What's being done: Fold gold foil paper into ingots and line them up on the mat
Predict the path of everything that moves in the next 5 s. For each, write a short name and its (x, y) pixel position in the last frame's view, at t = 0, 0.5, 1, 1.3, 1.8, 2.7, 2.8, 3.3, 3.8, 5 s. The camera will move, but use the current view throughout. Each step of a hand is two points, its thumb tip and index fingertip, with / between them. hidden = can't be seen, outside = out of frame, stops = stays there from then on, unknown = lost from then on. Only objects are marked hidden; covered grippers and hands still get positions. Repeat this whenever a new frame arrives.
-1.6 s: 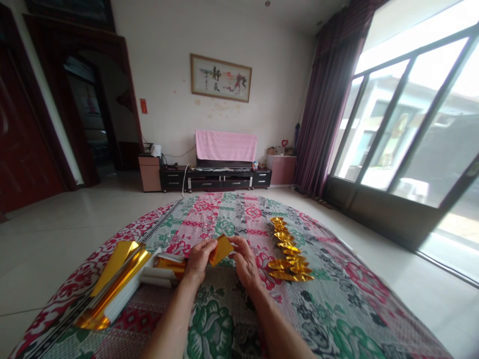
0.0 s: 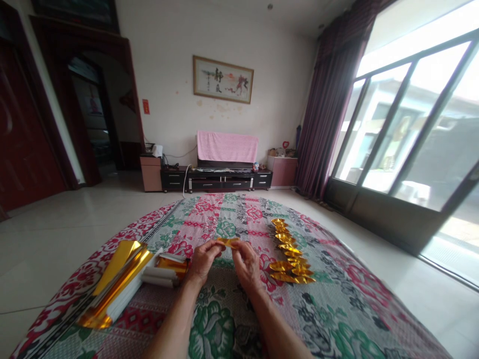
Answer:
left hand: (222, 245)/(224, 244) (226, 251)/(228, 244) (228, 252)/(231, 248) (228, 250)/(230, 247) (221, 243)/(225, 244) (223, 243)/(221, 233) (224, 242)/(221, 234) (224, 243)/(222, 236) stops

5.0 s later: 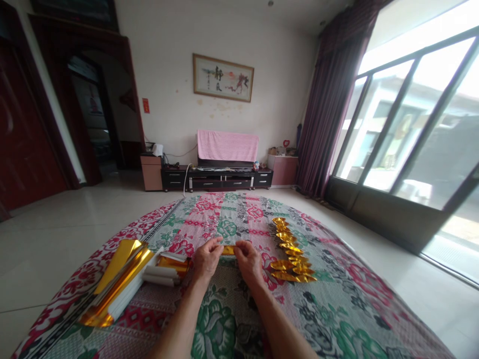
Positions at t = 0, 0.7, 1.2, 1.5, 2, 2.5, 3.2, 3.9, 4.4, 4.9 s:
left hand: (223, 246)/(222, 238) (221, 251)/(224, 249) (221, 253)/(225, 251) (221, 253)/(225, 251) (219, 254)/(221, 247) (220, 254)/(221, 257) (215, 256)/(222, 257) stops
right hand: (236, 247)/(236, 244) (237, 254)/(230, 254) (233, 254)/(229, 258) (233, 255)/(229, 259) (234, 254)/(231, 260) (235, 255)/(231, 259) (236, 256)/(231, 259) (236, 256)/(231, 259) (232, 255)/(232, 259) (237, 257)/(231, 259)

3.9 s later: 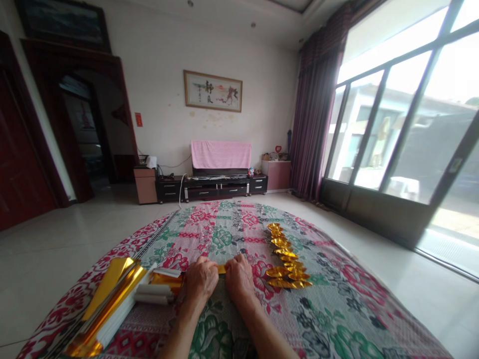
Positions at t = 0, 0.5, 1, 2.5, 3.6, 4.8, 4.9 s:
gold foil sheet with white backing: (222, 269) (219, 269) (222, 269) (226, 255) (219, 254) (226, 263) (225, 264)
left hand: (211, 266)/(217, 268) (211, 268)/(216, 266) (211, 269)/(216, 267) (221, 261)/(222, 250) (217, 255)/(219, 255) (214, 270)/(219, 268) (215, 272)/(219, 270)
right hand: (232, 266)/(226, 270) (227, 266)/(227, 270) (233, 268)/(227, 270) (229, 261)/(226, 256) (232, 260)/(232, 254) (240, 266)/(231, 264) (239, 267)/(231, 267)

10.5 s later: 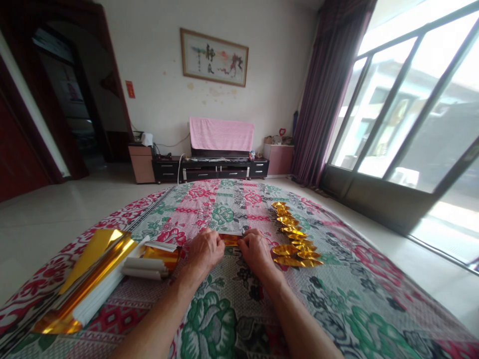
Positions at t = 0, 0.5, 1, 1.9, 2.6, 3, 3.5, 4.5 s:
left hand: (219, 239)/(217, 245) (219, 240)/(217, 242) (219, 240)/(217, 242) (219, 240)/(220, 242) (217, 240)/(219, 241) (217, 240)/(219, 241) (214, 238)/(218, 238) (220, 241)/(216, 227)

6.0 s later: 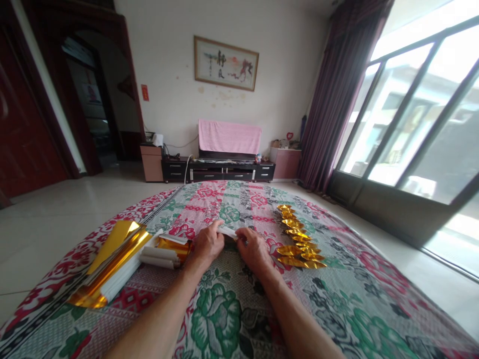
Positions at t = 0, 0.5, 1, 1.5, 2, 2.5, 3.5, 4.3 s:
gold foil sheet with white backing: (228, 232) (226, 239) (231, 239) (234, 242) (232, 241) stops
left hand: (217, 234)/(221, 223) (210, 231)/(219, 223) (223, 235)/(225, 235) (228, 236)/(232, 238) (228, 237)/(231, 239) (224, 234)/(229, 231) (222, 238)/(229, 239) (217, 236)/(228, 237)
right hand: (241, 239)/(236, 236) (237, 251)/(228, 247) (242, 236)/(239, 228) (243, 236)/(241, 226) (239, 240)/(234, 227) (237, 247)/(229, 239) (237, 256)/(228, 255) (232, 252)/(225, 250)

